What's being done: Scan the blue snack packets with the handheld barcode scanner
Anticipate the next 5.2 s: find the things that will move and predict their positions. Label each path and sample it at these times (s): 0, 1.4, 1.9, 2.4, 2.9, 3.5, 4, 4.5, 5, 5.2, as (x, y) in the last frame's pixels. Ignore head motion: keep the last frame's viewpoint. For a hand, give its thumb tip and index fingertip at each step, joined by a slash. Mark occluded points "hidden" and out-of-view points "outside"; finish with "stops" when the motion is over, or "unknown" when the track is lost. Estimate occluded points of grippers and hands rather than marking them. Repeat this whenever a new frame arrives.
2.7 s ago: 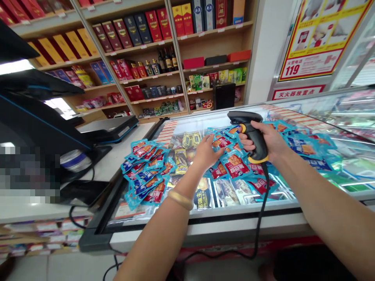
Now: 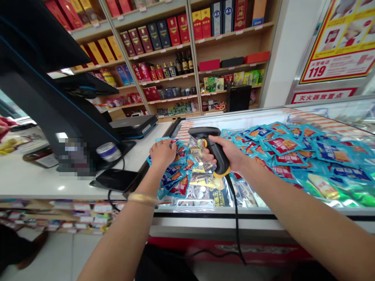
black and yellow barcode scanner: (214, 148) (278, 141) (272, 146) (271, 147) (255, 141) (215, 145) (274, 134) (267, 140) stops
blue snack packet: hidden (222, 137) (213, 133) (213, 133) (196, 122) (167, 141) hidden hidden hidden hidden
blue snack packet: hidden (228, 153) (228, 153) (228, 153) (228, 153) (228, 153) (228, 152) (225, 153) (223, 148) (216, 138)
left hand: (174, 143)/(172, 136) (215, 134)/(218, 134) (202, 132)/(210, 129) (201, 132)/(208, 128) (194, 125)/(195, 120) (174, 140)/(173, 135) (232, 160)/(232, 146) (224, 161)/(227, 146) (227, 151)/(224, 143) (211, 135)/(217, 139)
right hand: (208, 138)/(206, 145) (270, 130)/(268, 136) (264, 138)/(261, 147) (261, 138)/(261, 148) (248, 131)/(246, 137) (209, 136)/(207, 143) (268, 123)/(264, 129) (261, 130)/(259, 137) stops

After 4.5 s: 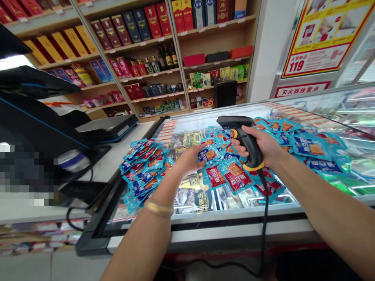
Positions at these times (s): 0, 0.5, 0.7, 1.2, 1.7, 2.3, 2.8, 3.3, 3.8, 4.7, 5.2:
black and yellow barcode scanner: (246, 139) (245, 140) (245, 140) (243, 142) (239, 141) (191, 152) (247, 130) (250, 135) (249, 135) (244, 141) (239, 147)
blue snack packet: (206, 155) (203, 149) (195, 139) (197, 139) (186, 131) (142, 146) hidden hidden hidden hidden hidden
blue snack packet with red label: (236, 176) (236, 176) (236, 176) (236, 176) (236, 176) (236, 176) (236, 176) (239, 179) (223, 159) (187, 134) (186, 134)
left hand: (206, 163)/(208, 147) (208, 152)/(205, 144) (191, 136)/(197, 139) (190, 137)/(197, 139) (186, 130)/(188, 127) (144, 148)/(141, 140) (190, 146)/(181, 128) (238, 198)/(242, 162) (224, 166)/(222, 146) (192, 142)/(196, 146) (191, 143)/(193, 147)
right hand: (239, 128)/(237, 136) (239, 129)/(239, 137) (238, 129)/(238, 137) (236, 132)/(233, 138) (233, 130)/(229, 136) (185, 142)/(182, 148) (241, 120)/(236, 126) (244, 123)/(240, 131) (245, 124)/(240, 131) (237, 131)/(236, 138) (231, 139)/(231, 147)

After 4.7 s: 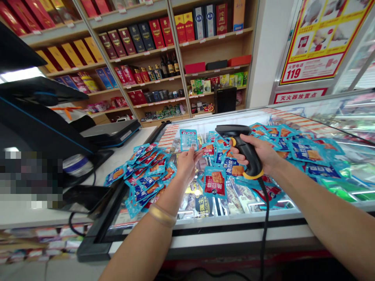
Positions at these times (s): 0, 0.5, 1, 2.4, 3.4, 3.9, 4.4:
black and yellow barcode scanner: (244, 147) (240, 152) (217, 145) (245, 143) (239, 152) (236, 155) (212, 146)
blue snack packet with red label: (189, 140) (188, 140) (153, 131) hidden hidden hidden hidden
blue snack packet with red label: (214, 183) (214, 183) (214, 183) (210, 172) (190, 154) (190, 154) (140, 137)
left hand: (193, 147)/(197, 150) (193, 148)/(194, 152) (145, 144)/(153, 144) (217, 185)/(210, 158) (183, 145)/(189, 145) (184, 144)/(190, 144) (144, 137)/(145, 131)
right hand: (237, 137)/(236, 143) (231, 144)/(232, 152) (210, 136)/(208, 142) (240, 133)/(236, 139) (232, 143)/(231, 151) (230, 146)/(229, 155) (206, 137)/(203, 145)

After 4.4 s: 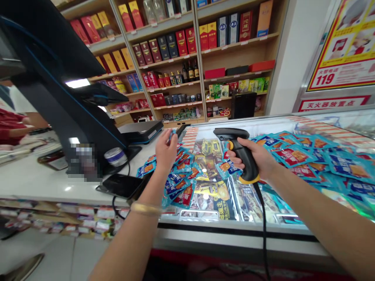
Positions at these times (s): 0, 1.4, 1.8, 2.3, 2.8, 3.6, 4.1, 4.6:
black and yellow barcode scanner: (241, 150) (277, 154) (275, 158) (270, 162) (251, 151) (265, 142) (286, 147) (284, 149)
blue snack packet: (225, 167) (217, 148) (217, 146) (211, 144) (177, 131) hidden hidden hidden
blue snack packet with red label: (231, 154) (231, 154) (231, 154) (231, 154) (231, 154) (231, 154) (233, 153) (223, 146)
left hand: (175, 136)/(175, 130) (214, 141)/(224, 146) (212, 142)/(223, 143) (206, 140)/(217, 141) (174, 131)/(178, 128) (193, 141)/(186, 131) (230, 161)/(233, 151) (216, 144)/(219, 147)
right hand: (235, 141)/(232, 148) (272, 143)/(269, 150) (267, 148)/(266, 155) (262, 153)/(262, 164) (244, 140)/(242, 147) (259, 133)/(254, 138) (279, 135)/(275, 141) (277, 138)/(271, 144)

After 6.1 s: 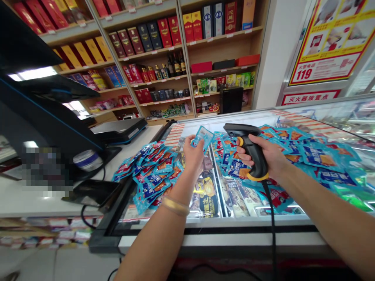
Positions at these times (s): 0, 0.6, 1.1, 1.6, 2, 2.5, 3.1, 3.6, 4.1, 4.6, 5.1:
black and yellow barcode scanner: (251, 148) (202, 160) (274, 132) (279, 135) (276, 139) (271, 144) (269, 144) (208, 148) (240, 137) (274, 135) (269, 138)
blue snack packet with red label: (203, 137) (148, 152) hidden hidden hidden hidden hidden hidden hidden hidden hidden
blue snack packet: (239, 170) (239, 170) (239, 170) (239, 168) (231, 154) (214, 139) (216, 136) (149, 149) hidden hidden hidden
left hand: (203, 139)/(197, 136) (154, 149)/(152, 145) (228, 157)/(224, 137) (232, 179)/(239, 156) (224, 154)/(228, 152) (211, 141)/(212, 143) (209, 142)/(212, 138) (154, 151)/(155, 143) (184, 145)/(182, 134) (244, 169)/(233, 146) (223, 163)/(221, 144)
right hand: (244, 136)/(242, 144) (197, 148)/(194, 155) (271, 120)/(262, 127) (275, 124)/(268, 129) (272, 127)/(265, 133) (266, 135)/(259, 142) (263, 132)/(257, 140) (203, 138)/(200, 145) (236, 128)/(231, 134) (270, 123)/(264, 131) (265, 127)/(259, 133)

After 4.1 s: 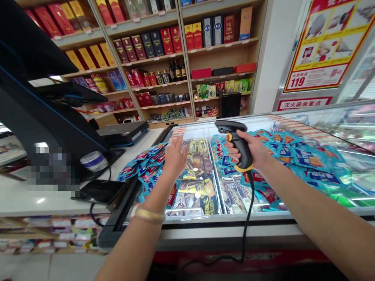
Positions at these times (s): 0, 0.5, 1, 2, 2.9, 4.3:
black and yellow barcode scanner: (238, 140) (268, 139) (264, 141) (253, 155) (201, 162) (267, 144)
blue snack packet with red label: hidden (224, 149) (222, 155) (206, 139) (151, 153) hidden
blue snack packet: hidden hidden (232, 162) (232, 162) hidden (218, 155)
left hand: (187, 148)/(184, 137) (242, 171)/(232, 149) (223, 165)/(221, 147) (199, 142)/(207, 139) (155, 154)/(153, 149) (222, 159)/(218, 151)
right hand: (234, 133)/(230, 138) (265, 128)/(259, 135) (260, 132)/(255, 137) (245, 146)/(245, 153) (197, 151)/(194, 157) (262, 134)/(257, 140)

